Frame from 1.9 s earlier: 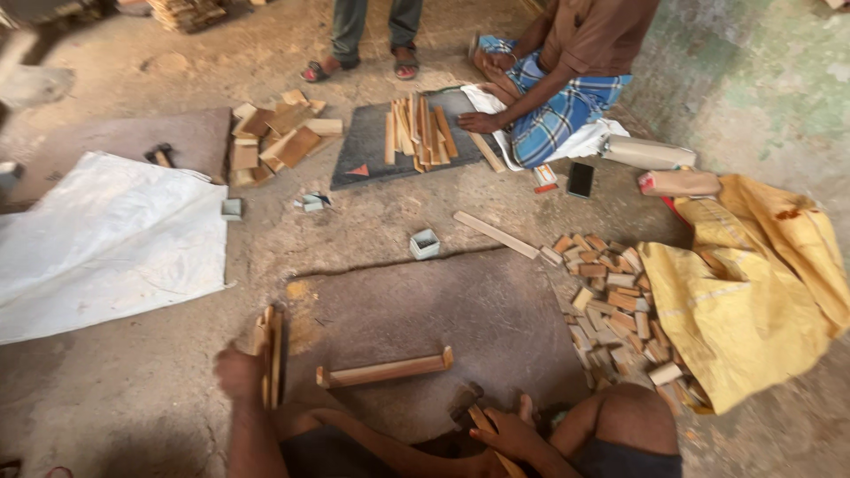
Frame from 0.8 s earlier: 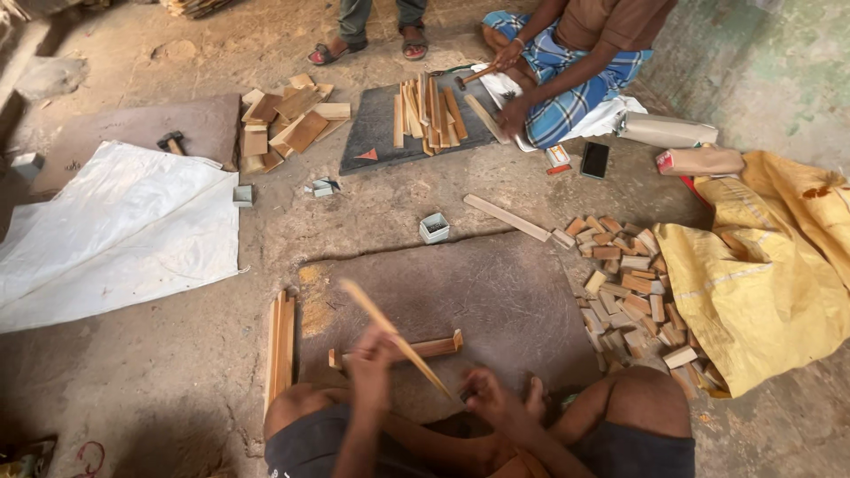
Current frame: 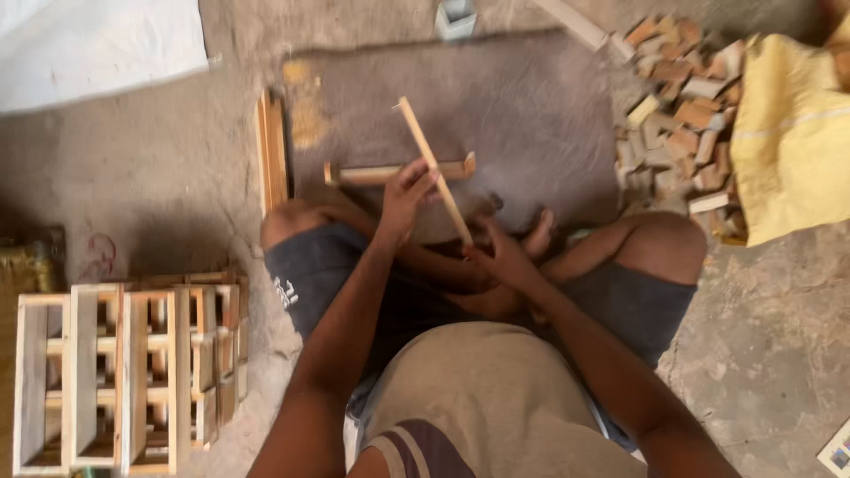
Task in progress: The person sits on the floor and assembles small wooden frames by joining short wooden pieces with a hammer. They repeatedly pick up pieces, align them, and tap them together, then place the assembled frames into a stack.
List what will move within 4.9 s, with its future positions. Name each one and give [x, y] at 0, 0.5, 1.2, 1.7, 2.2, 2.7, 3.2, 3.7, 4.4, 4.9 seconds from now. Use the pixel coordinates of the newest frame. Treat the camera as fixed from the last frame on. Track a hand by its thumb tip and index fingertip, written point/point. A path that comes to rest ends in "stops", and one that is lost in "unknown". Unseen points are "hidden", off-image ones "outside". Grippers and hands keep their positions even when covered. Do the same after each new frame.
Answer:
hammer with wooden handle: [494, 212] [494, 212] [518, 257] [504, 268] [501, 258] [509, 197] [518, 242] [519, 240] [509, 210] [511, 211]
wooden slat with two end blocks: [396, 173] [396, 173] [404, 183] [404, 184] [404, 186] [397, 188] [394, 154] [396, 181] stops
long wooden slat: [436, 174] [453, 198] [396, 178] [400, 179] [399, 180] [397, 182] [390, 157] [388, 171] [402, 173] [399, 176]
left hand: [435, 198]/[437, 187] [443, 176]/[436, 167] [470, 186]/[455, 164] [465, 180]/[462, 162] [467, 187]/[461, 165] [464, 190]/[459, 132] [389, 115]/[387, 98] [424, 176]/[417, 164] [468, 183]/[465, 159] [462, 184]/[462, 162]
right hand: [474, 265]/[482, 236] [489, 255]/[474, 262] [490, 234]/[498, 212] [470, 200]/[463, 191] [479, 261]/[490, 252] [512, 228]/[524, 213] [509, 257]/[525, 248] [508, 253]/[519, 259] [495, 227]/[496, 236] [498, 226]/[499, 234]

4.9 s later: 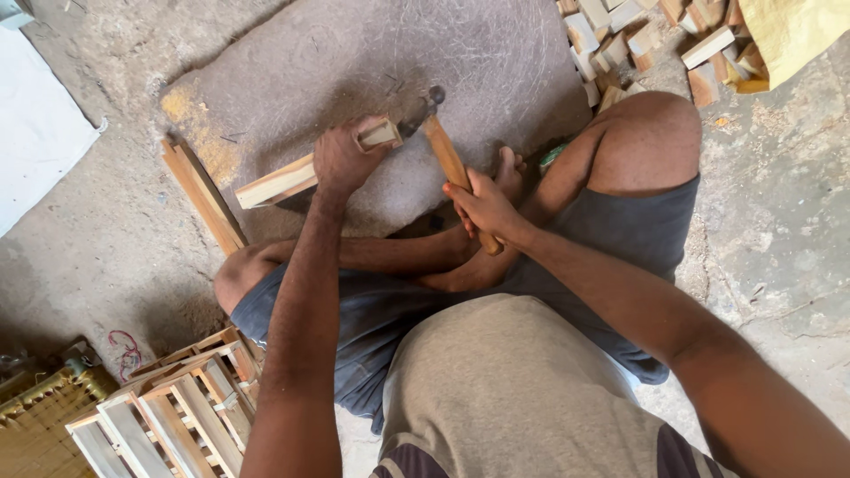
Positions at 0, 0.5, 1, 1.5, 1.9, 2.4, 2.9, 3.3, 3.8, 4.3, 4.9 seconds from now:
hammer with wooden handle: [450, 162] [438, 158] [458, 163] [459, 171] [445, 194] [445, 194] [443, 193] [479, 199] stops
wooden slat with two end blocks: [317, 177] [317, 185] [327, 179] [308, 175] [406, 203] [107, 365] outside stops
long wooden slat: [317, 166] [319, 171] [328, 163] [307, 154] [415, 191] [85, 383] outside stops
long pale wooden slat: hidden hidden hidden hidden hidden hidden hidden [195, 191] [78, 181] [250, 157] [271, 157]
left hand: [391, 145]/[381, 118] [398, 151]/[358, 82] [401, 151]/[353, 80] [380, 139]/[385, 112] [338, 192]/[341, 148] [42, 370]/[32, 391] [63, 469]/outside [200, 195]/[191, 196] [97, 206]/[109, 184] [236, 154]/[261, 135] [247, 143]/[273, 129]
right hand: [443, 184]/[450, 188] [461, 186]/[470, 173] [460, 189]/[467, 163] [459, 187]/[471, 157] [418, 256]/[411, 220] [445, 273]/[425, 252] [421, 247]/[418, 225] [477, 242]/[471, 218] [473, 231]/[469, 208] [531, 175]/[527, 159] [609, 28]/[630, 15]

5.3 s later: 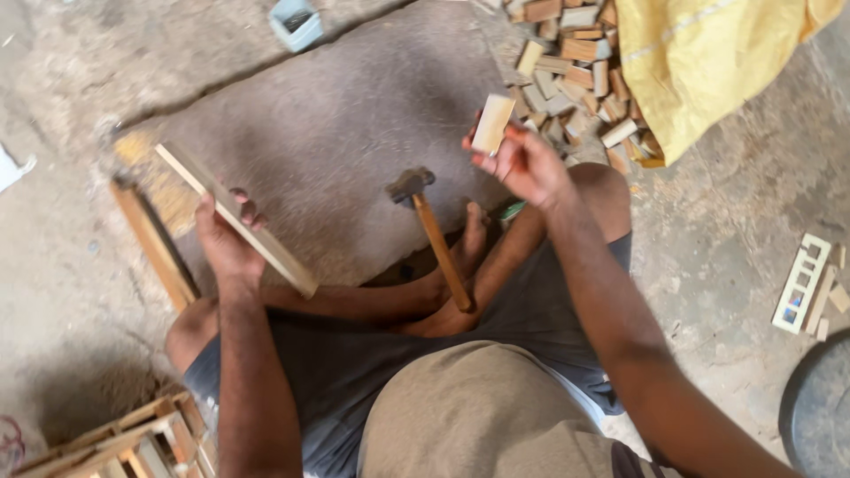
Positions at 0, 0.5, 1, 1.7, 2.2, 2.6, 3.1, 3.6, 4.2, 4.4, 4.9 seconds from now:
hammer with wooden handle: [436, 239] [436, 239] [436, 239] [436, 239] [436, 239] [436, 239] [419, 228] [434, 222] [433, 260] stops
long pale wooden slat: [236, 219] [226, 226] [242, 230] [238, 235] [222, 242] [254, 239] [251, 237] [255, 248] [273, 233] [298, 243] [302, 239]
small wooden block: [493, 123] [388, 188] [396, 197] [343, 228] [329, 199] [333, 202] [327, 200] [333, 211] [244, 223] [218, 226] [213, 221]
small wooden block: hidden hidden hidden hidden hidden hidden hidden hidden hidden [530, 93] [535, 57]
left hand: [199, 194]/[216, 177] [181, 202]/[195, 178] [186, 202]/[187, 181] [171, 208]/[177, 179] [286, 202]/[260, 174] [336, 216]/[321, 188] [332, 215]/[317, 189] [333, 223]/[313, 197] [179, 212]/[173, 229] [222, 242]/[208, 251] [232, 211]/[205, 203]
right hand: [506, 127]/[481, 113] [396, 199]/[391, 173] [408, 192]/[384, 178] [342, 224]/[343, 202] [336, 220]/[322, 196] [339, 212]/[332, 194] [402, 231]/[415, 211] [415, 258]/[414, 237] [466, 233]/[458, 217] [522, 103]/[523, 104] [554, 57]/[541, 41]

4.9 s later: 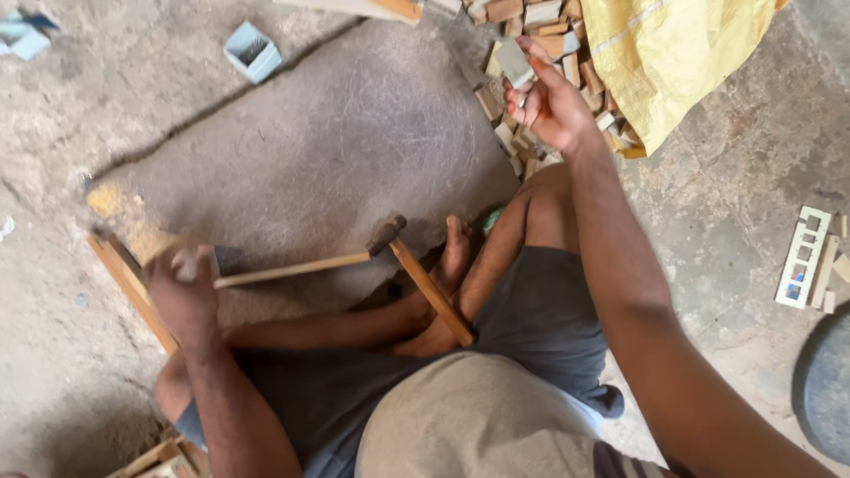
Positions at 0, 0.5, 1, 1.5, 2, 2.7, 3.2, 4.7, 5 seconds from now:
hammer with wooden handle: [421, 279] [421, 279] [421, 279] [421, 279] [411, 273] [406, 231] [428, 274] [425, 314] [425, 314]
long pale wooden slat: [290, 270] [239, 258] [241, 274] [261, 267] [258, 272] [250, 276] [256, 272] [265, 339] [265, 339]
small wooden block: [197, 263] [181, 288] [159, 328] hidden hidden hidden [169, 313] [189, 382] [189, 382]
small wooden block: [514, 62] [359, 215] [324, 233] [336, 225] [336, 232] [324, 238] [331, 225] [334, 291] [334, 291]
long wooden slat: hidden hidden hidden hidden hidden hidden hidden [311, 256] [347, 258]
left hand: [215, 250]/[187, 245] [277, 233]/[264, 208] [327, 235]/[307, 208] [332, 235]/[318, 208] [331, 237]/[316, 211] [330, 228]/[302, 190] [201, 309]/[181, 288] [328, 277]/[319, 257] [347, 290]/[286, 267]
right hand: [533, 62]/[520, 43] [372, 192]/[362, 180] [333, 234]/[321, 207] [331, 234]/[325, 212] [394, 280]/[400, 243] [418, 256]/[425, 237] [414, 285]/[423, 259] [401, 338]/[401, 303] [425, 312]/[422, 299]

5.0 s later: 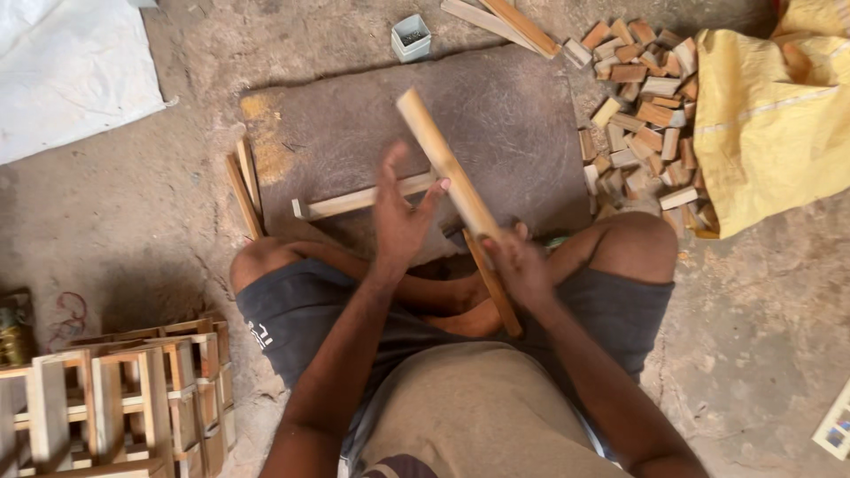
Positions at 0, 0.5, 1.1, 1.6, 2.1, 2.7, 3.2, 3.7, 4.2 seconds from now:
hammer with wooden handle: [486, 276] [486, 276] [492, 247] [478, 250] [514, 199] [499, 199] [499, 213] [510, 194] [496, 178]
long pale wooden slat: [369, 198] [369, 198] hidden hidden hidden [365, 180] [361, 174] [364, 177] [370, 171]
long wooden slat: [452, 173] [381, 160] [373, 172] [369, 177] [374, 172] [365, 174] [359, 165] stops
left hand: [450, 184]/[415, 146] [448, 139]/[440, 113] [439, 163]/[428, 138] [437, 166]/[424, 147] [442, 168]/[431, 125] [442, 161]/[440, 135] [297, 169]/[289, 156] [432, 170]/[426, 145] [434, 167]/[429, 141]
right hand: [486, 255]/[487, 246] [520, 204]/[526, 181] [475, 240]/[479, 216] [469, 262]/[482, 243] [507, 231]/[522, 207] [501, 239]/[515, 222] [497, 242]/[510, 236] [502, 224]/[506, 233] [488, 211]/[493, 218]

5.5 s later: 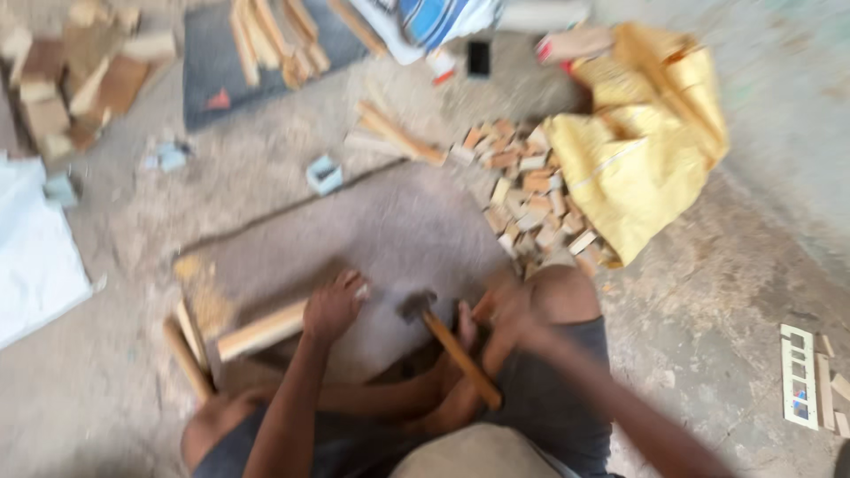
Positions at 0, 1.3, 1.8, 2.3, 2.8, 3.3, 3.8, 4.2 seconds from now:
long pale wooden slat: [292, 328] [379, 360] [398, 325] [402, 321] [402, 315] [368, 303] [363, 305] [361, 305]
long wooden slat: [292, 319] [386, 355] [401, 320] [405, 316] [405, 310] [371, 297] stops
left hand: [364, 293]/[364, 276] [323, 286]/[331, 268] [394, 322]/[383, 300] [398, 319]/[394, 298] [400, 313]/[390, 296] [370, 302]/[350, 289] [369, 301]/[341, 289] [369, 299]/[335, 290]
right hand: [487, 300]/[498, 295] [414, 371]/[396, 341] [415, 337]/[409, 324] [417, 335]/[415, 323] [419, 332]/[422, 313] [415, 333]/[417, 322] stops

